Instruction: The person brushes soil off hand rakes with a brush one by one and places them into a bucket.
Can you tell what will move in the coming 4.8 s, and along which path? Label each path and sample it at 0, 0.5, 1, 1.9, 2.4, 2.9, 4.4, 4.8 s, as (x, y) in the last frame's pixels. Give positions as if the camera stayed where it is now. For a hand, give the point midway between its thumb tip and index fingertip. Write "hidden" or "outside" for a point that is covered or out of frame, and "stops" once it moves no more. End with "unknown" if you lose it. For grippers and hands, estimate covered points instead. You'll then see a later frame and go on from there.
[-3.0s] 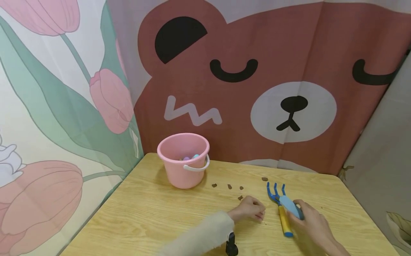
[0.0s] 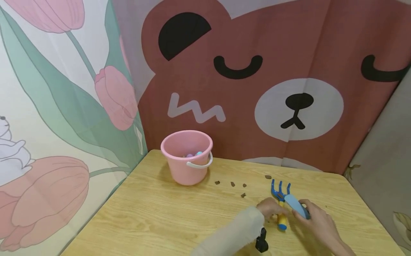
blue hand rake with yellow handle: (282, 203) (276, 201) (273, 200) (266, 194) (258, 190) (249, 188) (240, 192) (241, 193)
light blue brush: (299, 208) (297, 208) (296, 210) (292, 210) (288, 210) (282, 210) (273, 202) (266, 199)
left hand: (284, 214) (279, 209) (277, 206) (268, 202) (262, 197) (254, 190) (246, 197) (248, 199)
right hand: (298, 208) (296, 208) (295, 209) (289, 209) (284, 209) (279, 208) (275, 206) (268, 201)

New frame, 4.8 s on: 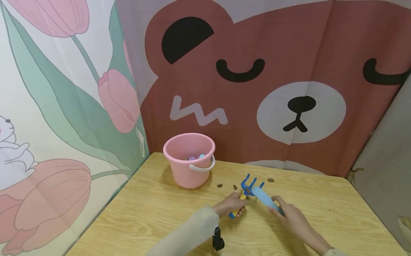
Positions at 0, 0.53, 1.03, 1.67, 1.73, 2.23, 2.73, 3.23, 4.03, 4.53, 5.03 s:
blue hand rake with yellow handle: (244, 196) (246, 199) (248, 202) (248, 200) (248, 200) (244, 195) (240, 184) (236, 178) (231, 170) (229, 166) (231, 172)
left hand: (251, 202) (253, 205) (254, 211) (254, 210) (254, 208) (249, 200) (246, 191) (242, 186) (236, 178) (235, 175) (236, 178)
right hand: (271, 205) (267, 201) (274, 202) (270, 203) (272, 203) (278, 204) (278, 209) (277, 212) (276, 213) (275, 213) (274, 209)

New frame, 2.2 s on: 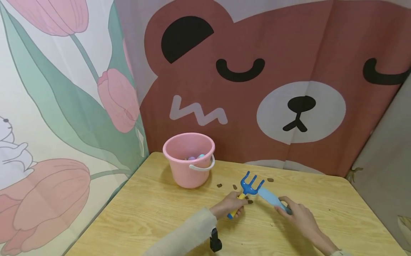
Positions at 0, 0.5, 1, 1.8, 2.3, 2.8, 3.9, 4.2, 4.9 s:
blue hand rake with yellow handle: (243, 195) (239, 184) (236, 177) (231, 170) (229, 166) (231, 172) (232, 177) (232, 179) (239, 185)
light blue brush: (275, 202) (276, 206) (274, 209) (273, 209) (272, 210) (272, 207) (269, 196) (268, 191) (260, 182)
left hand: (249, 199) (246, 191) (242, 186) (236, 178) (235, 174) (236, 178) (239, 181) (240, 185) (246, 190)
right hand: (278, 204) (278, 209) (276, 212) (276, 213) (275, 213) (274, 209) (271, 198) (272, 194) (264, 187)

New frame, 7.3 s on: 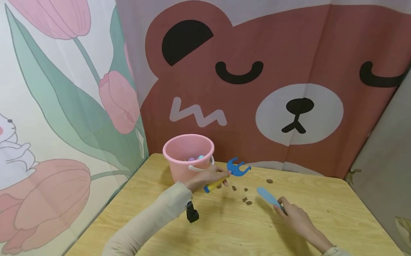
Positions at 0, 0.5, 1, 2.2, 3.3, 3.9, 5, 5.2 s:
blue hand rake with yellow handle: (226, 176) (223, 170) (219, 165) (193, 151) (190, 151) (189, 156) stops
left hand: (234, 177) (230, 172) (225, 167) (194, 154) (191, 152) (191, 153) (189, 147) (188, 147)

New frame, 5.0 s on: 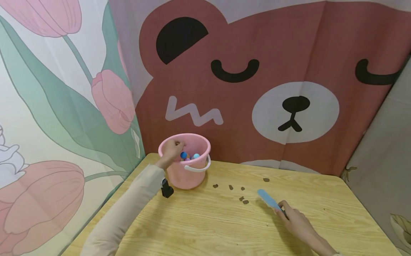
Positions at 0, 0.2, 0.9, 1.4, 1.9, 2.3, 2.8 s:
left hand: (185, 146) (184, 146) (187, 150) (190, 153) (193, 156) (195, 156) unknown

